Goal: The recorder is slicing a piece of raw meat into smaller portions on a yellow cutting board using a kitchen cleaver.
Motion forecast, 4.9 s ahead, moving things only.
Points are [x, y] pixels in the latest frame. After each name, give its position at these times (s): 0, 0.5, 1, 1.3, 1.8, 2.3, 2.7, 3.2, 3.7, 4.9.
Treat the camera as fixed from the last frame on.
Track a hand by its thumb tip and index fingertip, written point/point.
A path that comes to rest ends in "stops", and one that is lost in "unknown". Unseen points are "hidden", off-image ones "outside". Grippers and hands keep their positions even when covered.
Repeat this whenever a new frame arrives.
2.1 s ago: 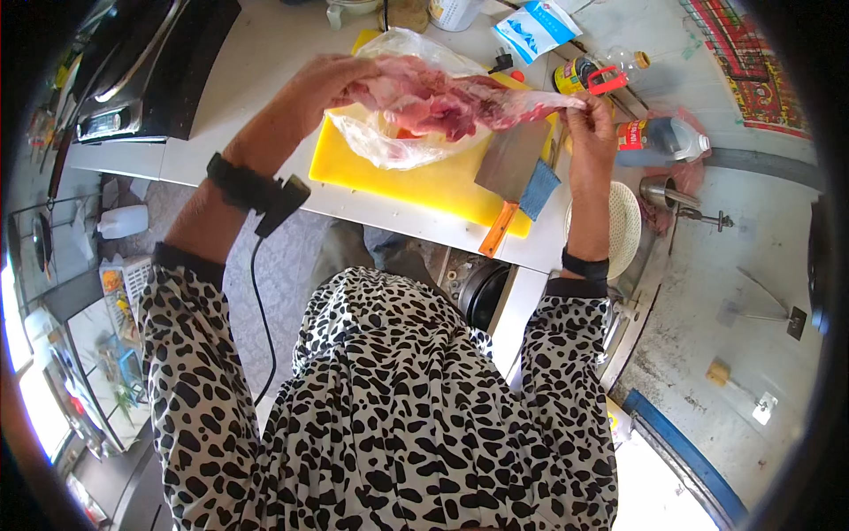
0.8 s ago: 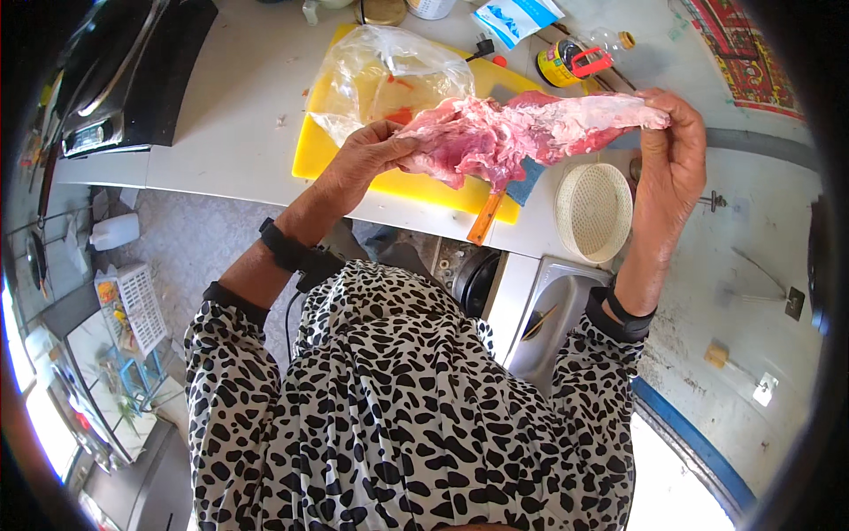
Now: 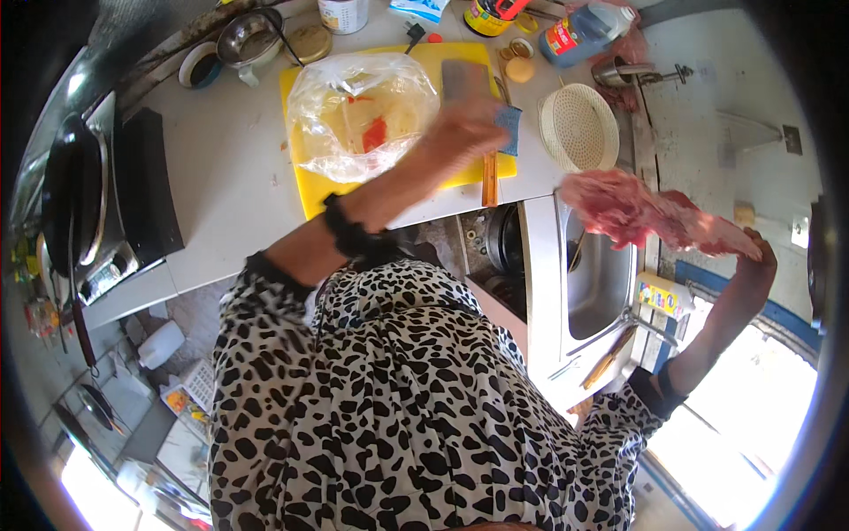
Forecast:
large piece of raw meat: [647, 215] [660, 306] [640, 319] [633, 326] [630, 348] [629, 358] [630, 358] [633, 357] [633, 355] [623, 331]
clear plastic bag: [362, 114] [359, 112] [398, 117] [512, 150] [614, 227] [657, 283] [659, 296] [659, 293] [658, 290] [627, 236]
left hand: [508, 137]/[505, 116] [310, 119]/[305, 127] [345, 102]/[344, 90] [476, 106]/[477, 93] [627, 192]/[629, 181] [666, 262]/[676, 264] [673, 272]/[682, 278] [672, 270]/[681, 272] [672, 266]/[682, 271] [631, 205]/[636, 193]
right hand: [751, 246]/[756, 235] [712, 333]/[714, 325] [696, 349]/[698, 344] [685, 362]/[689, 356] [666, 368]/[670, 362] [659, 374]/[663, 369] [663, 376]/[666, 375] [668, 376]/[671, 373] [667, 373]/[671, 372] [667, 353]/[671, 347]

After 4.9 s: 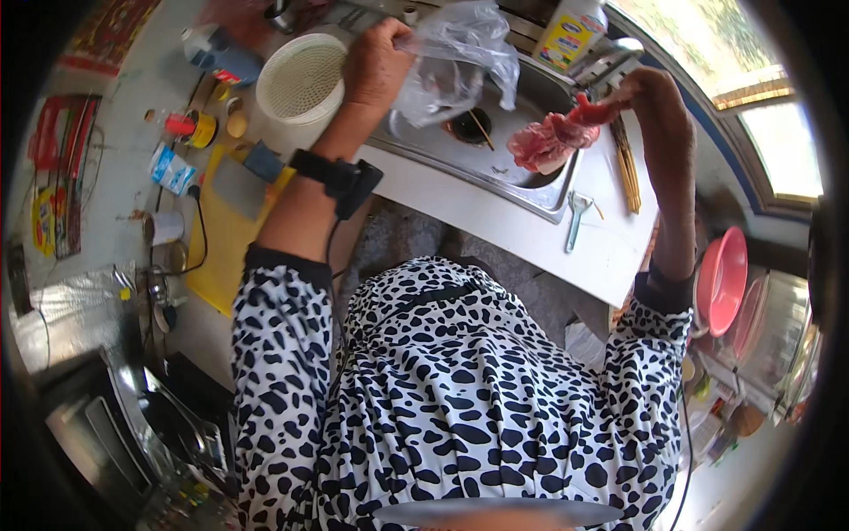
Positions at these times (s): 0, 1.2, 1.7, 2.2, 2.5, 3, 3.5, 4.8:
large piece of raw meat: [560, 135] [208, 230] [228, 235] [251, 230] [257, 229] [262, 233] [259, 233] [269, 222]
clear plastic bag: [458, 64] [221, 335] [231, 343] stops
cleaver with wooden handle: [241, 190] [241, 190] [241, 190] [241, 190] [241, 190] [284, 148] [285, 148] [307, 89]
left hand: [417, 46]/[406, 35] [257, 359]/[257, 352] [284, 384]/[289, 372] [302, 318]/[279, 312] [273, 273]/[240, 259] [278, 256]/[259, 244] [295, 209]/[273, 187] [292, 208]/[270, 179]
right hand: [635, 92]/[630, 80] [215, 116]/[195, 118] [232, 174]/[218, 178] [251, 160]/[243, 160] [244, 173]/[229, 169] [352, 171]/[335, 142] [357, 168]/[330, 129] [350, 114]/[356, 111]

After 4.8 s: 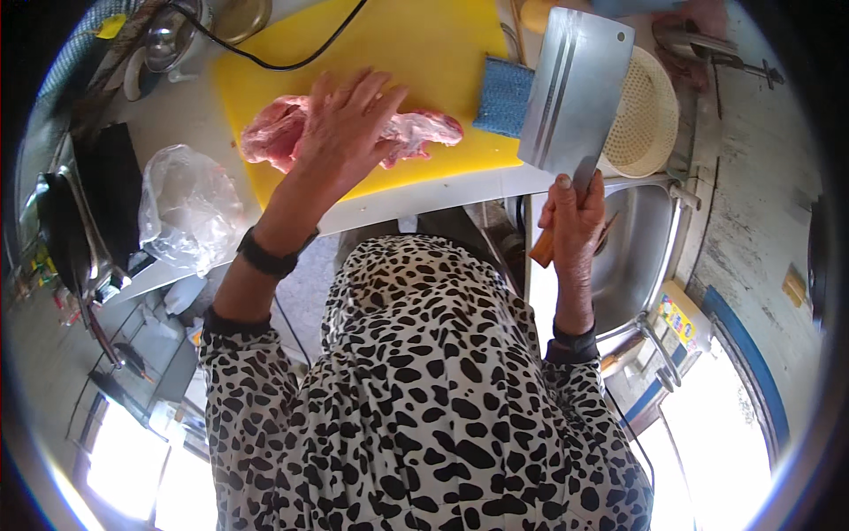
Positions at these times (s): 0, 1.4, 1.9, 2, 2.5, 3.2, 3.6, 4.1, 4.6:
large piece of raw meat: [348, 133] [341, 122] [363, 118] [368, 120] [376, 128] [337, 136] [224, 143] [343, 104] [351, 103]
cleaver with wooden handle: [576, 106] [485, 90] [509, 99] [511, 100] [510, 90] [512, 75] [542, 77] [561, 91] [528, 89]
left hand: [387, 141]/[403, 90] [297, 138]/[295, 130] [331, 133]/[321, 116] [345, 136]/[336, 119] [386, 170]/[386, 153] [276, 156]/[264, 146] [139, 182]/[124, 171] [406, 163]/[413, 148] [325, 121]/[308, 73]
right hand: [558, 173]/[561, 167] [519, 165]/[525, 166] [524, 172]/[529, 171] [526, 172]/[530, 172] [528, 161]/[533, 161] [527, 150]/[532, 151] [533, 150]/[537, 144] [556, 165]/[558, 158] [533, 170]/[539, 162]

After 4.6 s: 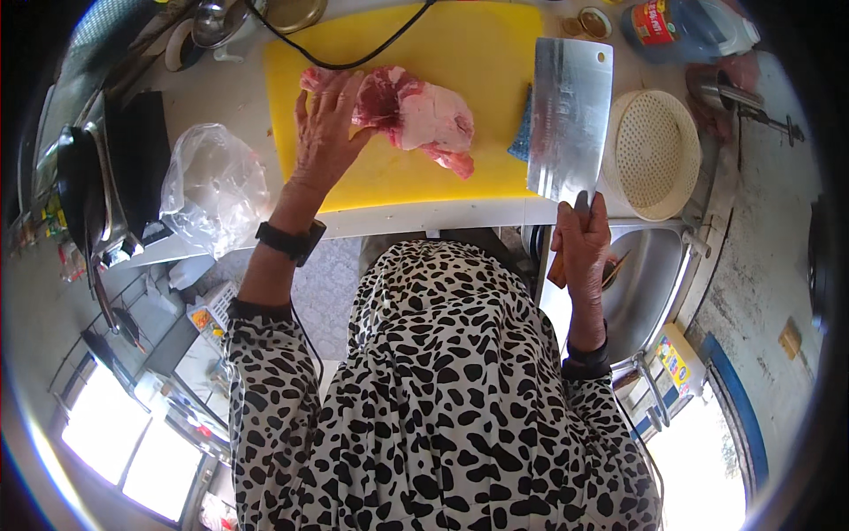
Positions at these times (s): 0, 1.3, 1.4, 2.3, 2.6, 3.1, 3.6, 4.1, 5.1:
large piece of raw meat: [398, 112] [372, 163] [374, 164] [387, 139] [381, 140] [363, 146] [364, 146] [387, 146] [391, 127]
cleaver with wooden handle: [570, 129] [545, 137] [543, 137] [530, 136] [494, 147] [473, 164] [476, 172] [544, 161] [512, 162]
left hand: [369, 124]/[362, 74] [395, 150]/[415, 116] [404, 155]/[421, 132] [402, 101]/[418, 88] [391, 101]/[395, 86] [393, 148]/[399, 136] [402, 136]/[405, 120] [407, 134]/[411, 110] [385, 86]/[381, 57]
right hand: [561, 205]/[567, 198] [540, 214]/[547, 200] [539, 213]/[545, 199] [540, 206]/[539, 198] [523, 209]/[513, 198] [502, 237]/[500, 225] [503, 247]/[506, 236] [547, 239]/[551, 226] [522, 245]/[527, 226]

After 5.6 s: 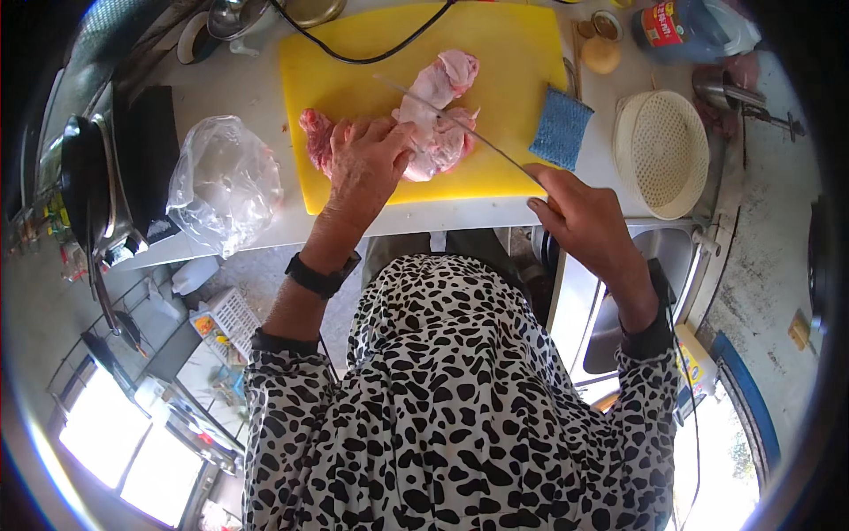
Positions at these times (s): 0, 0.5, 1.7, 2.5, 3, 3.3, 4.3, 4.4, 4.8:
large piece of raw meat: [395, 133] [388, 136] [395, 138] [393, 144] [392, 142] [386, 149] [384, 147] [384, 147] [381, 126]
cleaver with wooden handle: [464, 129] [389, 112] [434, 76] [427, 129] [368, 92] [457, 78] [517, 131] [526, 134] [544, 169]
smooth pale chunk of meat: hidden hidden hidden hidden [451, 76] [481, 78] [469, 97] stops
left hand: [406, 155]/[412, 129] [416, 150]/[419, 135] [463, 156]/[469, 140] [432, 157]/[432, 137] [434, 157]/[433, 139] [431, 160]/[431, 137] [419, 173]/[430, 146] [424, 162]/[432, 135] [407, 99]/[398, 99]
right hand: [532, 205]/[532, 171] [466, 143]/[463, 126] [507, 134]/[508, 107] [499, 177]/[501, 158] [436, 127]/[440, 113] [508, 140]/[516, 124] [540, 210]/[544, 193] [542, 217]/[547, 200] [544, 251]/[551, 235]

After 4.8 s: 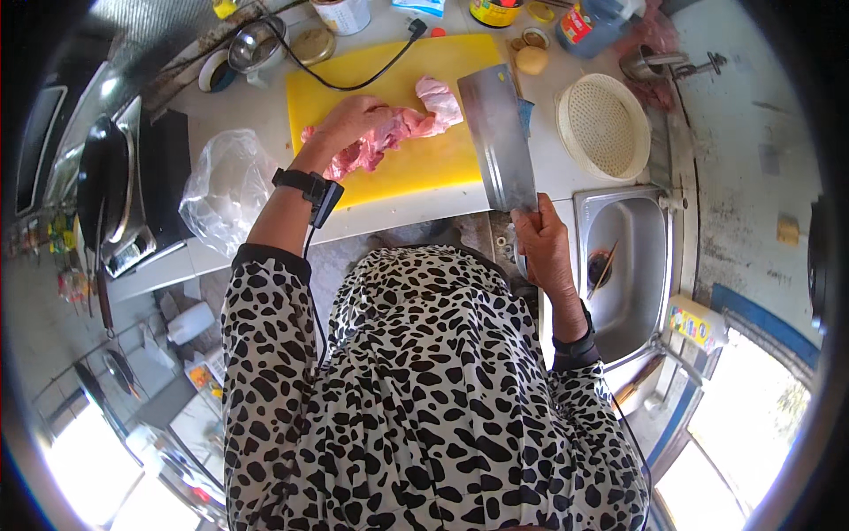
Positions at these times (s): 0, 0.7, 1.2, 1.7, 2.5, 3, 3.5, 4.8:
large piece of raw meat: [369, 137] [369, 150] [371, 150] [373, 152] [372, 154] [366, 154] [359, 152] [361, 146]
cleaver with wooden handle: [500, 146] [423, 190] [417, 182] [401, 121] [399, 124] [418, 169] [455, 93] [396, 223]
ragged pink chunk of meat: hidden hidden hidden hidden hidden [442, 160] [436, 136] [434, 146]
left hand: [388, 112]/[381, 116] [388, 161]/[392, 140] [383, 160]/[394, 146] [386, 163]/[399, 150] [393, 164]/[404, 153] [390, 159]/[397, 148] [376, 154]/[391, 137] [360, 157]/[370, 120]
right hand: [515, 214]/[519, 202] [429, 257]/[442, 244] [427, 245]/[439, 240] [409, 174]/[422, 170] [412, 178]/[420, 171] [428, 227]/[441, 224] [443, 158]/[461, 155] [414, 286]/[427, 275]

